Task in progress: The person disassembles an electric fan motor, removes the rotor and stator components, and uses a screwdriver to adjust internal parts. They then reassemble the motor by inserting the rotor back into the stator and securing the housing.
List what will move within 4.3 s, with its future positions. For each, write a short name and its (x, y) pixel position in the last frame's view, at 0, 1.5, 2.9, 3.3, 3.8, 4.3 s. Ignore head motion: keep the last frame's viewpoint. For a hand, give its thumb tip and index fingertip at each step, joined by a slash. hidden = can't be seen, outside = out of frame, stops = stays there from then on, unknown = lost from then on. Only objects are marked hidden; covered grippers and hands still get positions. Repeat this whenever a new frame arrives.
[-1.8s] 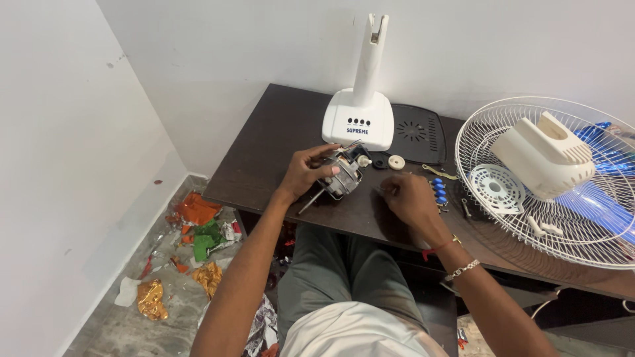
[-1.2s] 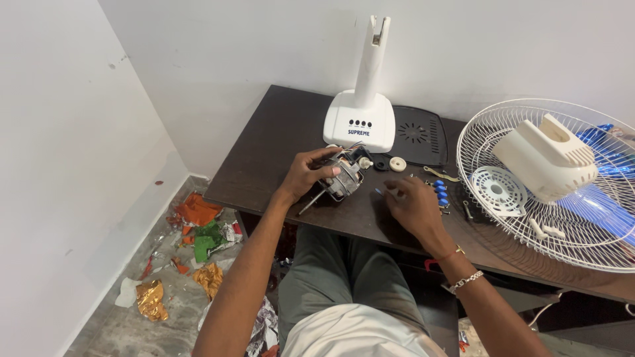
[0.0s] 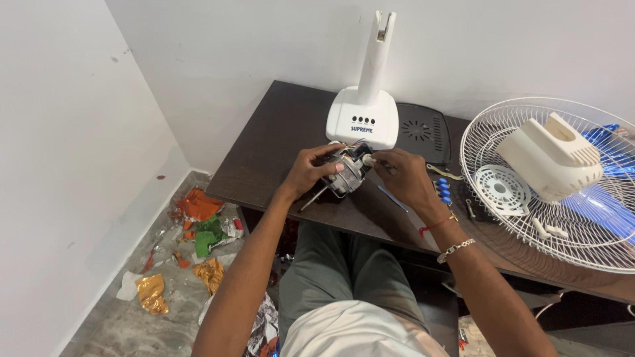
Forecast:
right hand: (372, 166)/(373, 155) (391, 235)/(395, 224) (357, 274)/(355, 268) (358, 278)/(357, 274) (404, 177)/(400, 173) (404, 153)/(408, 149)

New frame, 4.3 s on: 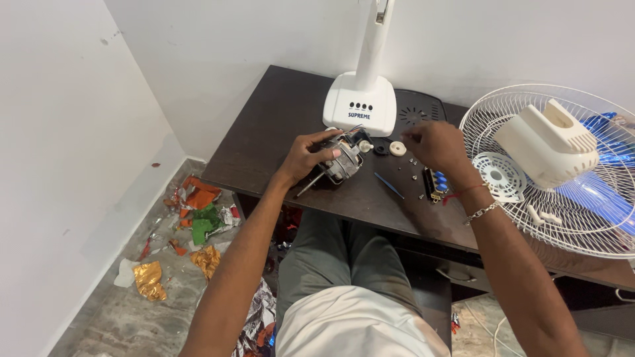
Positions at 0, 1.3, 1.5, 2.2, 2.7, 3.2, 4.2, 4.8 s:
metal fan motor: (343, 160) (343, 159) (343, 159) (341, 157) (313, 153) (288, 135) stops
white plastic gear shaft: (368, 147) (385, 148) (383, 153) (371, 164) (377, 159) (374, 163) (368, 163) (364, 155)
small cream plastic gear: (364, 146) (390, 148) (387, 154) (374, 165) (380, 160) (377, 164) (363, 162) (358, 155)
left hand: (337, 155)/(339, 134) (337, 154)/(338, 134) (337, 155)/(335, 134) (345, 180)/(326, 137) (318, 175)/(295, 134) (301, 163)/(260, 120) (356, 163)/(355, 156) (350, 158)/(350, 150)
right hand: (402, 141)/(406, 137) (404, 152)/(398, 145) (401, 162)/(396, 155) (385, 175)/(387, 167) (389, 172)/(390, 164) (386, 172)/(390, 165) (394, 169)/(403, 151) (407, 166)/(396, 147)

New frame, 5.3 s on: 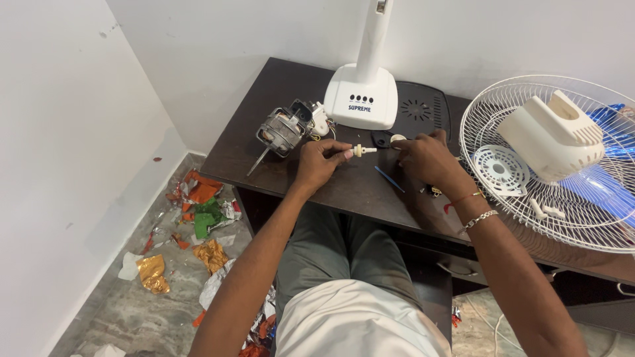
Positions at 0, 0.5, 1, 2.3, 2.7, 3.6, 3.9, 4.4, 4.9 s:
white plastic gear shaft: (364, 150) (365, 150) (356, 156) (388, 141) (397, 147) (393, 148) (372, 153) (355, 149) (356, 149)
left hand: (351, 153)/(351, 147) (351, 154)/(351, 146) (361, 166)/(361, 145) (354, 157)/(351, 141) (363, 148)/(359, 132) (359, 144)/(365, 123) (359, 163)/(356, 131) (342, 147)/(343, 141) (345, 150)/(344, 144)
right hand: (403, 161)/(394, 146) (370, 161)/(370, 148) (370, 163)/(370, 154) (400, 148)/(403, 140) (410, 156)/(411, 150) (404, 159)/(407, 150) (380, 165)/(384, 156) (410, 164)/(405, 127) (405, 164)/(398, 151)

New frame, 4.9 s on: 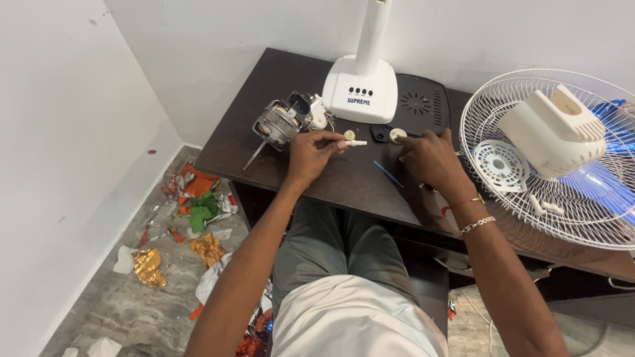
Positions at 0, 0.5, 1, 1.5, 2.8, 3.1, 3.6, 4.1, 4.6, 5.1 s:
white plastic gear shaft: (356, 143) (357, 143) (359, 144) (362, 141) (370, 145) (370, 147) (365, 148) (367, 142) (367, 145) (368, 147)
left hand: (345, 143)/(344, 137) (346, 142)/(345, 137) (348, 147)/(346, 139) (348, 143)/(348, 138) (360, 151)/(359, 143) (361, 153)/(360, 138) (359, 151)/(358, 138) (355, 148)/(352, 135) stops
right hand: (406, 158)/(399, 145) (404, 160)/(409, 157) (389, 154)/(389, 153) (374, 157)/(377, 150) (373, 153)/(401, 120) (372, 152)/(402, 119) (370, 153)/(399, 118) (403, 148)/(412, 135) (391, 181)/(398, 179) (392, 176)/(402, 173)

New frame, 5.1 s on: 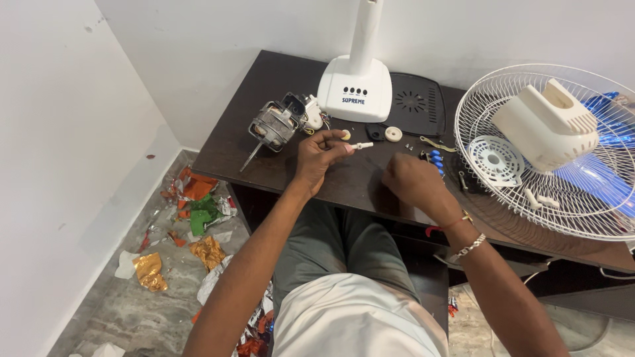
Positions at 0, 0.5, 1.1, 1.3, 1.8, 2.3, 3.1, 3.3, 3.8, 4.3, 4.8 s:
small blue screwdriver: (382, 166) (383, 162) (362, 162) (363, 162) (363, 163) (365, 164) (363, 165) (368, 167) stops
right hand: (387, 174)/(397, 171) (380, 170)/(380, 149) (360, 157)/(353, 160) (360, 159)/(351, 157) (361, 158)/(352, 157) (361, 158)/(354, 159) stops

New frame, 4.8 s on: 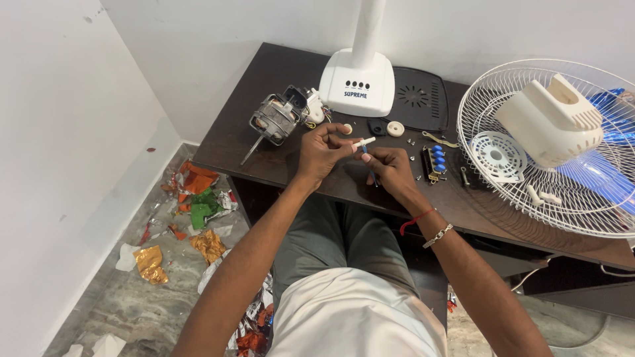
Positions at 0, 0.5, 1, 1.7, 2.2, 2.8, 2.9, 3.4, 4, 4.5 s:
white plastic gear shaft: (364, 143) (364, 142) (365, 145) (360, 138) (354, 131) (351, 127) (353, 127) (362, 136) (375, 140) (373, 141)
small blue screwdriver: (369, 162) (369, 162) (372, 163) (376, 152) (374, 147) (386, 159) (385, 159) hidden hidden hidden
left hand: (353, 147)/(349, 130) (353, 147)/(350, 129) (356, 150)/(354, 137) (351, 145)/(347, 135) (344, 136)/(345, 129) (340, 132)/(339, 127) (341, 133)/(339, 128) (350, 143)/(346, 133) (347, 139)/(345, 120) (337, 144)/(350, 108)
right hand: (363, 155)/(356, 159) (363, 155)/(356, 160) (368, 157)/(360, 162) (374, 147)/(367, 152) (382, 143)/(385, 141) (393, 152)/(399, 153) (389, 150)/(392, 145) (369, 137)/(366, 136) (385, 141)/(385, 138) (383, 143)/(384, 140)

